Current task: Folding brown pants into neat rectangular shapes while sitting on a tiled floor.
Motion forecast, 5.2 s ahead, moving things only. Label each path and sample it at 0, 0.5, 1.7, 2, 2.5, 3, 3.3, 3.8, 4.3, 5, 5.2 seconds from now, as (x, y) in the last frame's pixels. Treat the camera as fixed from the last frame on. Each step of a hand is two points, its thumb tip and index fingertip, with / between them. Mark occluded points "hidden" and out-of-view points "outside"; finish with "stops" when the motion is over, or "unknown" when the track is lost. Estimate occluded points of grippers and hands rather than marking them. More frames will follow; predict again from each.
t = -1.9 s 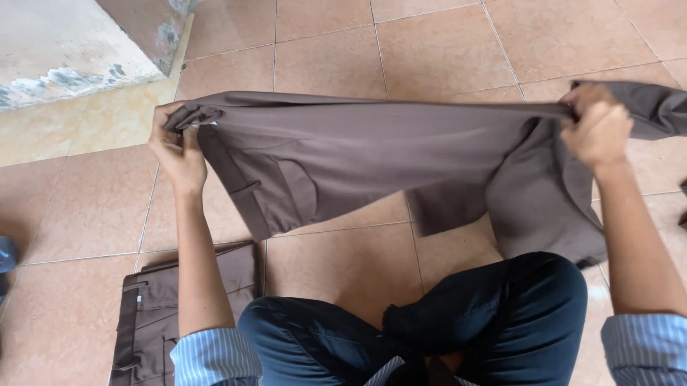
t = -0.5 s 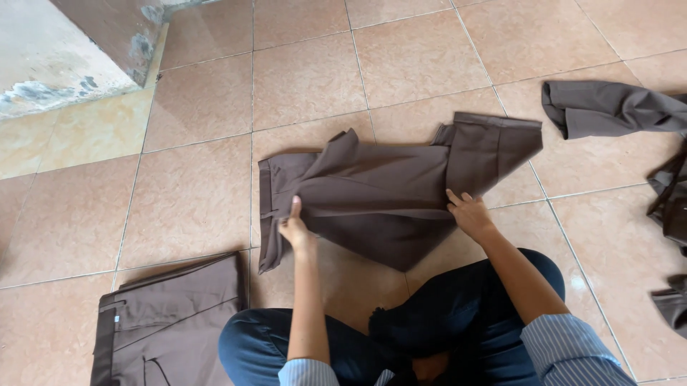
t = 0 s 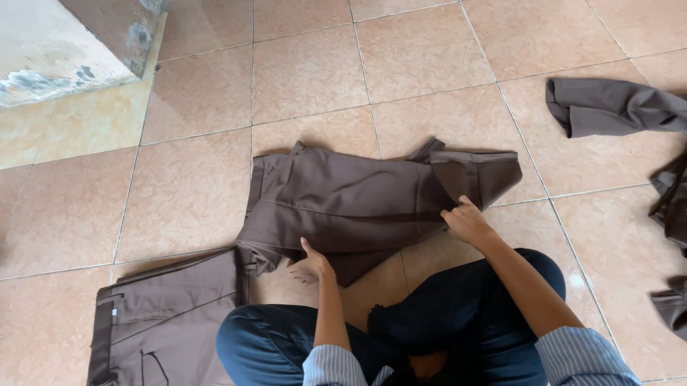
brown pants: (370, 204) (377, 209) (379, 174) (375, 176) (440, 183) (440, 160) (399, 130) (395, 193) (389, 193) (400, 194) (403, 189)
left hand: (296, 238)/(292, 261) (334, 230)/(309, 255) (354, 177)/(350, 175) (331, 172)/(320, 165) (328, 242)/(342, 231) (292, 175)/(299, 169) (244, 176)/(253, 168) (294, 239)/(274, 255) (333, 242)/(314, 236) stops
right hand: (452, 226)/(448, 218) (486, 241)/(493, 237) (394, 182)/(414, 150) (437, 185)/(444, 158) (561, 128)/(551, 104) (593, 116)/(580, 97) (581, 123)/(574, 98) (535, 222)/(540, 206) (554, 173)/(546, 188) (588, 204)/(586, 212) (588, 172)/(607, 152)

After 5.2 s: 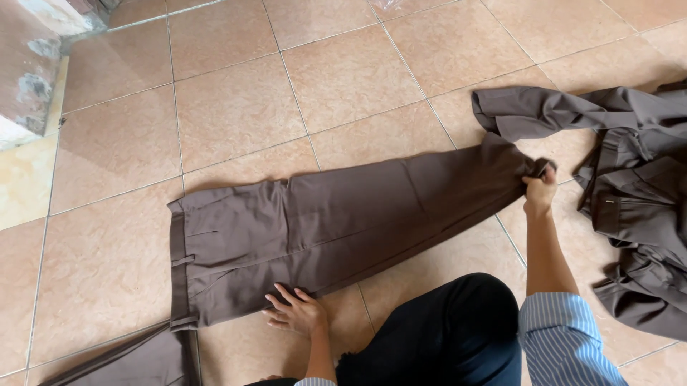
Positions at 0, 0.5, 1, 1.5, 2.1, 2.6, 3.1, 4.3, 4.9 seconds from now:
brown pants: (360, 220) (366, 222) (368, 226) (370, 226) (367, 229) (363, 224) (365, 218) (372, 236) (376, 232)
left hand: (296, 290)/(276, 285) (295, 290)/(275, 285) (294, 290)/(275, 285) (294, 290)/(274, 285) (297, 291)/(278, 284) (218, 309)/(211, 343) (213, 317)/(209, 323) (186, 285)/(195, 287) (185, 297)/(167, 312)
right hand: (526, 181)/(539, 161) (539, 210)/(543, 217) (560, 213)/(566, 213) (558, 219)/(586, 204) (328, 266)/(327, 245) (367, 241)/(378, 222) (346, 251)/(352, 231) (203, 272)/(189, 254) (250, 319)/(229, 305)

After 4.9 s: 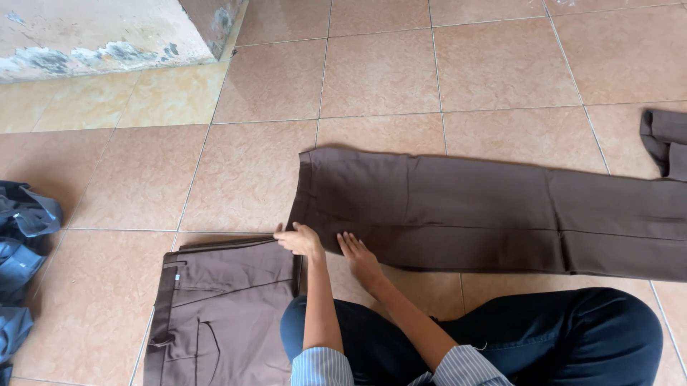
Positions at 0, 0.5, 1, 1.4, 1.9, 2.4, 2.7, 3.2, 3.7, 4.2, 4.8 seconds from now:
left hand: (300, 221)/(284, 227) (402, 237)/(388, 221) (415, 246)/(395, 229) (413, 247)/(394, 230) (409, 246)/(390, 229) (409, 247)/(388, 230) (409, 249)/(390, 230) (411, 247)/(391, 229) (412, 248)/(393, 230) stops
right hand: (351, 255)/(337, 237) (426, 231)/(425, 213) (480, 185)/(489, 171) (510, 184)/(517, 166) (559, 234)/(556, 211) (626, 222)/(642, 208) (582, 203)/(589, 181) (609, 188)/(632, 170) (617, 221)/(634, 203) (428, 220)/(424, 197) (457, 210)/(459, 190)

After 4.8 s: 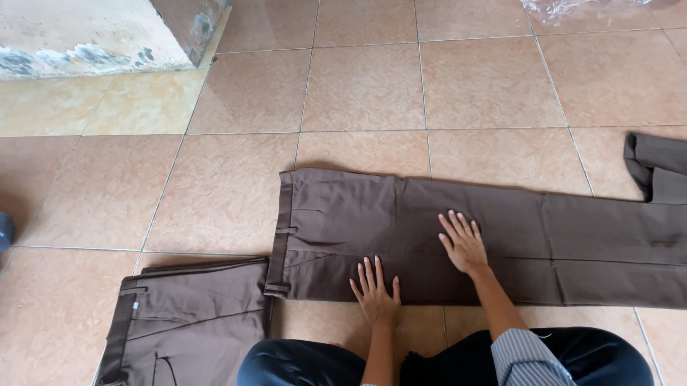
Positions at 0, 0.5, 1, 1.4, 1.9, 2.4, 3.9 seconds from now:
brown pants: (483, 244) (483, 244) (465, 259) (494, 246) (524, 255) (521, 251) (483, 248)
left hand: (396, 278)/(375, 259) (339, 286)/(328, 320) (282, 270)/(277, 284) (314, 262)/(305, 269) (376, 275)/(364, 247) (335, 249)/(337, 245) (326, 251)/(315, 252)
right hand: (440, 237)/(442, 215) (430, 299)/(437, 260) (423, 305)/(408, 280) (490, 283)/(472, 259) (373, 273)/(370, 251) (387, 204)/(391, 193) (433, 281)/(420, 259)

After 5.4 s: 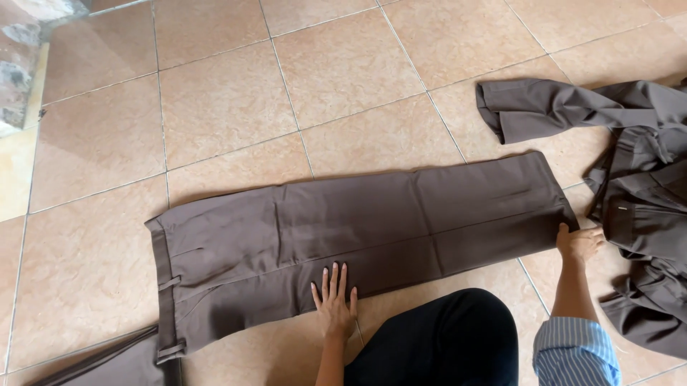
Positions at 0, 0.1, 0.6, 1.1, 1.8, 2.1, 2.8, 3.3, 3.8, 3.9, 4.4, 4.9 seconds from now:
brown pants: (370, 236) (370, 236) (360, 237) (329, 244) (310, 249) (310, 249) (321, 251) (325, 251) (335, 263) (324, 268) (316, 258) (310, 254)
left hand: (355, 289)/(343, 265) (355, 290)/(343, 266) (355, 289)/(343, 266) (357, 290)/(345, 267) (359, 289)/(350, 277) (358, 289)/(349, 276) (333, 276)/(306, 266) (341, 288)/(334, 264) (350, 235)/(357, 229) (314, 217)/(333, 207) (272, 229)/(258, 217) (306, 246)/(295, 225)
right hand: (563, 223)/(595, 229) (558, 217)/(577, 227) (506, 168)/(504, 157) (365, 214)/(368, 204) (333, 242)/(345, 209) (410, 210)/(423, 192) (432, 220)/(441, 208) (445, 199)/(454, 198) (384, 194)/(395, 187) (351, 214)/(359, 206) (337, 243)/(337, 223) (311, 247)/(306, 228)

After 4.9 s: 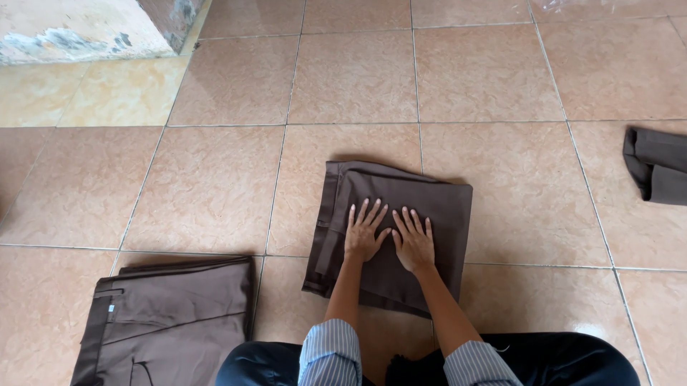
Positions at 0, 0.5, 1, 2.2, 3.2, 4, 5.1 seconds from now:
brown pants: (391, 238) (387, 237) (385, 238) (420, 235) (411, 263) (369, 233) (163, 370)
left hand: (391, 229)/(386, 206) (337, 207)/(333, 210) (338, 209)/(313, 198) (342, 223)/(342, 227) (353, 236)/(328, 234) (300, 223)/(293, 212) (54, 378)/(44, 369)
right hand: (394, 231)/(394, 212) (412, 219)/(419, 201) (434, 216)/(445, 201) (510, 252)/(495, 239) (472, 251)/(488, 240) (424, 221)/(437, 209) (224, 334)/(241, 288)

